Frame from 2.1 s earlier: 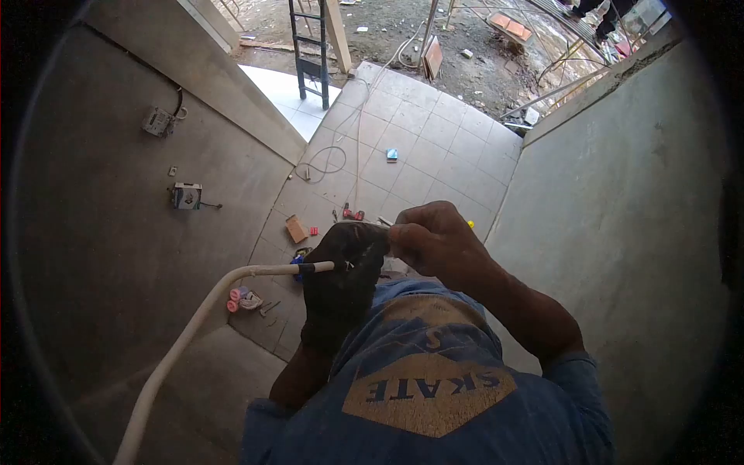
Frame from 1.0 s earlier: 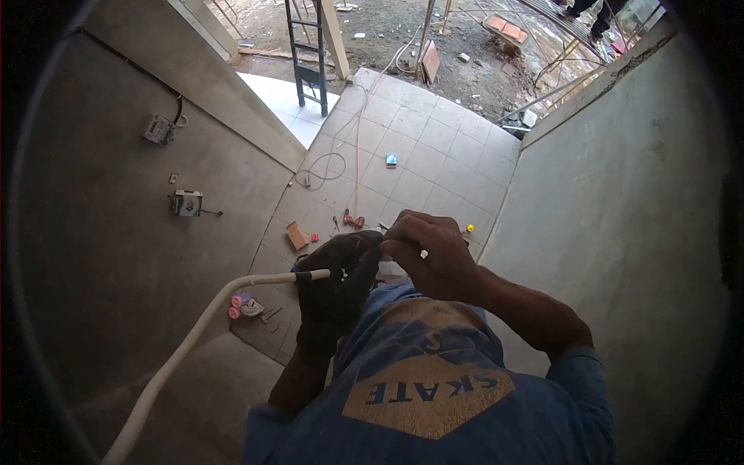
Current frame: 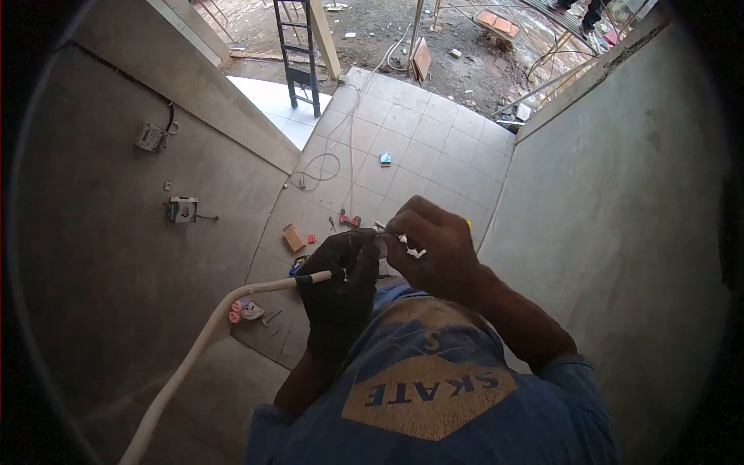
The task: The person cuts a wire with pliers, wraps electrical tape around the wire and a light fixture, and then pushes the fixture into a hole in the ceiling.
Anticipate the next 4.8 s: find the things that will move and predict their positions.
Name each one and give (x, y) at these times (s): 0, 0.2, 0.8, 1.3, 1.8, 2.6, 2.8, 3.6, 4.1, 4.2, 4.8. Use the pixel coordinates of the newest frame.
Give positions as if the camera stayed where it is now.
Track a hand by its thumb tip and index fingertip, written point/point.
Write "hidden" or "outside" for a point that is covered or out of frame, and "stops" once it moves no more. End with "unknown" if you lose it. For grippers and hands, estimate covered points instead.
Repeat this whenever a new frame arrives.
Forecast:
white cable conduit with wires: (224, 303) (227, 300) (217, 278) (222, 284) (208, 293) (234, 318) (235, 314) (243, 314) (232, 312) (234, 316) (235, 283)
round white light fixture: (381, 248) (388, 246) hidden hidden (386, 257) (392, 250) (393, 249) (384, 246) (387, 241) (382, 236) (389, 221)
left hand: (373, 246)/(369, 236) (378, 244)/(374, 235) (379, 241)/(376, 239) (378, 259)/(379, 243) (372, 282)/(376, 266) (381, 255)/(374, 250) (382, 251)/(374, 247) (378, 244)/(373, 244) (374, 253)/(367, 242) (373, 251)/(366, 240) (370, 221)/(368, 217)
right hand: (386, 235)/(394, 234) (394, 238)/(401, 237) (394, 241)/(398, 230) (393, 256)/(399, 253) (397, 283)/(409, 276) (409, 262)/(411, 246) (404, 251)/(409, 235) (390, 244)/(401, 241) (420, 235)/(426, 222) (460, 224)/(460, 223) (454, 320)/(456, 320)

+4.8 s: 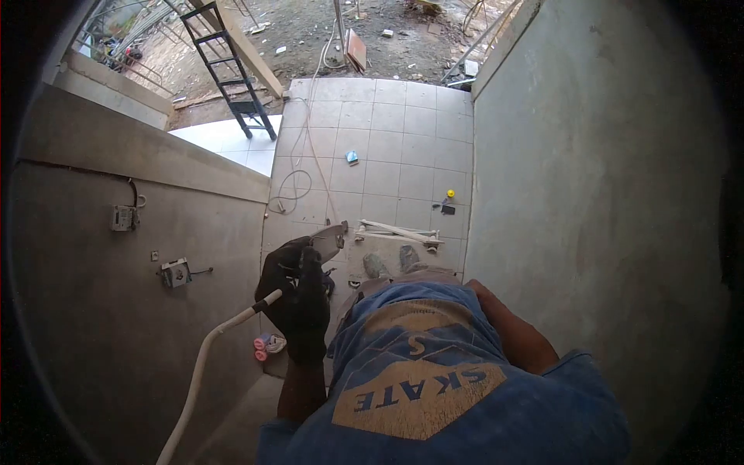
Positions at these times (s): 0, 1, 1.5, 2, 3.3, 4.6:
white cable conduit with wires: (207, 344) (248, 363) (259, 371) (258, 371) (256, 370) (211, 351)
round white light fixture: (325, 243) (311, 234) (320, 238) (323, 238) (329, 242) (327, 244)
dark pliers: hidden (354, 276) (363, 273) (365, 272) (368, 276) (410, 198)
left hand: (307, 249)/(304, 245) (322, 250)/(314, 242) (331, 255)/(322, 252) (331, 250)/(321, 245) (333, 255)/(326, 252) (310, 247)/(306, 241)
right hand: (455, 298)/(457, 298) (356, 306)/(358, 318) (358, 299)/(373, 308) (356, 287)/(369, 306) (358, 286)/(371, 306) (389, 236)/(404, 204)

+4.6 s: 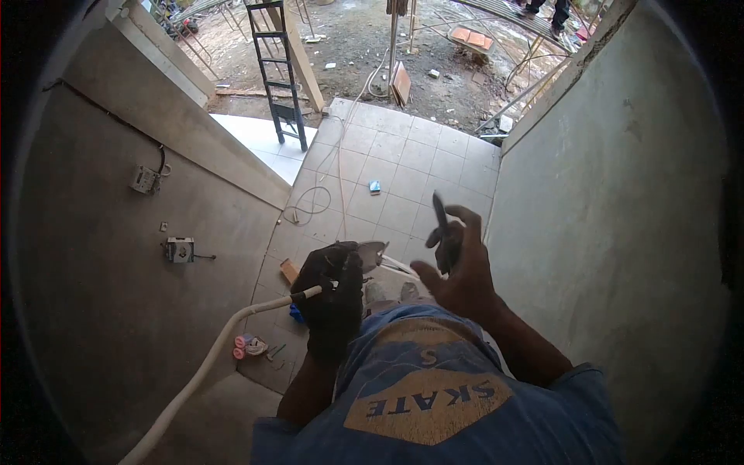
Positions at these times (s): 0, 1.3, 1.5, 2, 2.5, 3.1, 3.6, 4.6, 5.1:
white cable conduit with wires: (229, 327) (170, 313) (172, 310) (218, 358) (259, 358) (213, 312) (211, 300) (217, 318) (219, 319)
round white light fixture: (367, 256) (364, 319) (366, 319) (387, 288) (384, 258) (402, 289) (409, 293) (406, 296) (402, 297)
dark pliers: (445, 232) (409, 305) (409, 306) (415, 285) (401, 277) (430, 269) (433, 266) (426, 272) (422, 273)
left hand: (353, 255)/(349, 249) (357, 291)/(362, 286) (359, 291)/(364, 287) (376, 277)/(372, 275) (378, 273)/(368, 265) (386, 283)/(389, 275) (384, 276)/(388, 271) (389, 288)/(390, 286) (387, 289)/(386, 289)
right hand: (420, 262)/(439, 237) (417, 329)/(417, 322) (417, 331)/(417, 322) (419, 305)/(422, 296) (407, 293)/(410, 282) (446, 272)/(439, 243) (445, 266)/(441, 237) (424, 278)/(427, 257) (428, 275)/(425, 262)

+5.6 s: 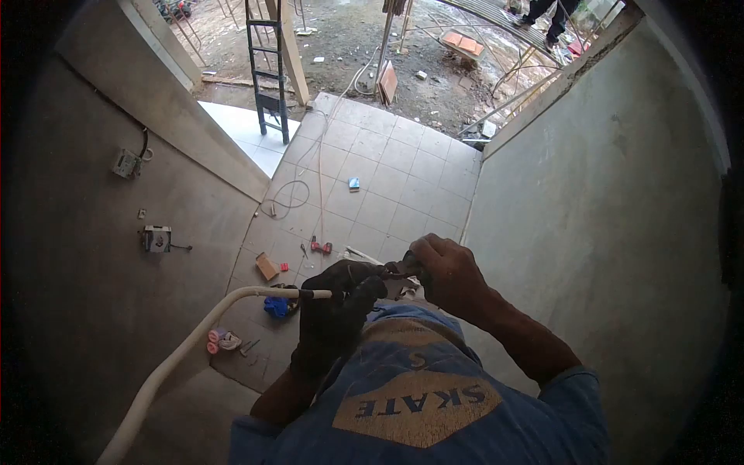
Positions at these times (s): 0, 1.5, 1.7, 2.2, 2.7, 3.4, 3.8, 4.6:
white cable conduit with wires: (221, 307) (229, 274) (196, 307) (197, 324) stops
round white light fixture: (395, 285) (337, 238) (315, 263) (302, 271) stops
left hand: (378, 284)/(379, 280) (297, 281)/(263, 244) (273, 297)/(254, 281) (209, 336)/(205, 317) (338, 348)/(335, 344) (350, 338)/(347, 334) (332, 344)/(327, 341) (313, 334)/(313, 330)
right hand: (415, 268)/(414, 255) (441, 343)/(439, 340) (434, 333)/(432, 328) (444, 344)/(441, 343) (449, 344)/(446, 343) (442, 317)/(444, 318) (440, 320)/(444, 324) (434, 317)/(440, 318)

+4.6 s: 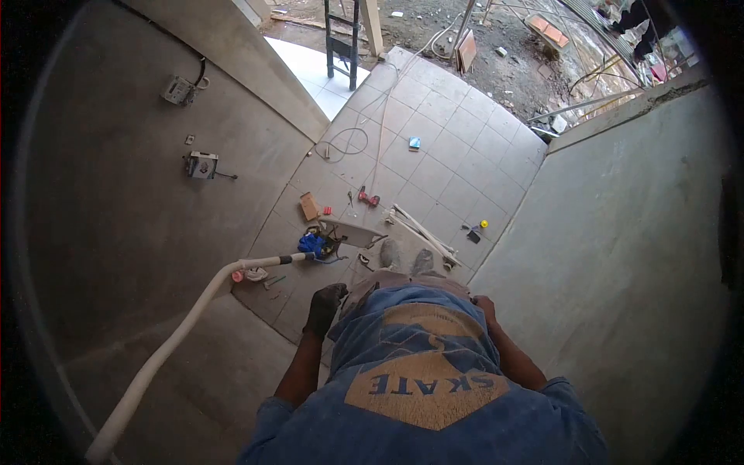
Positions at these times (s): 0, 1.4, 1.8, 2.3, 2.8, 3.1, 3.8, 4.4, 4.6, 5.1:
black electrical tape roll: hidden (432, 286) (429, 291) (426, 292) (413, 290) (411, 282) (409, 282) (416, 280) (421, 282) (431, 281)
left hand: (343, 293)/(345, 289) (429, 283)/(437, 267) (413, 288)/(414, 262) (416, 289)/(414, 268) (398, 285)/(403, 264) (401, 286)/(411, 264) (394, 290)/(410, 265) (404, 282)/(414, 260) (409, 285)/(417, 262) (414, 291)/(428, 266)
right hand: (466, 304)/(471, 307) (449, 297)/(439, 292) (447, 299)/(434, 292) (442, 296)/(432, 290) (423, 299)/(414, 291) (422, 296)/(412, 284) (418, 295)/(418, 294) (426, 297)/(425, 287) (430, 300)/(427, 287) (433, 302)/(423, 289)

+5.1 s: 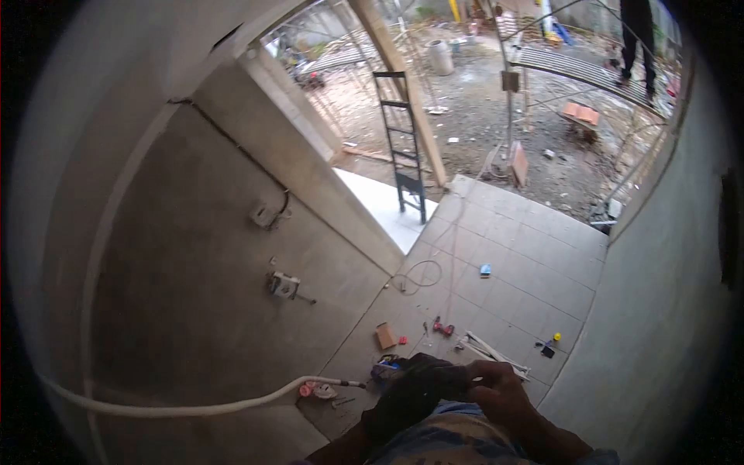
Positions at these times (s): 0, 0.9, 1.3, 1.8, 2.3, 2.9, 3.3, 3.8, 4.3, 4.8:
black electrical tape roll: (463, 380) (474, 368) hidden hidden hidden (484, 385) (501, 385) (497, 373) (507, 373) (488, 388)
left hand: (447, 387)/(457, 368) (462, 378)/(467, 359) (477, 376)/(476, 367) (475, 355)/(474, 346) (499, 352)/(497, 339) (483, 385)/(483, 372) (490, 388)/(490, 377) (480, 382)/(484, 373) (490, 378)/(489, 370) (487, 402)/(492, 383)
right hand: (465, 397)/(458, 388) (479, 384)/(478, 379) (485, 381)/(491, 376) (490, 377)/(487, 371) (488, 400)/(480, 383) (480, 405)/(486, 397) (493, 399)/(496, 392) (501, 389)/(497, 374) (507, 388)/(509, 381) (503, 401)/(505, 388)

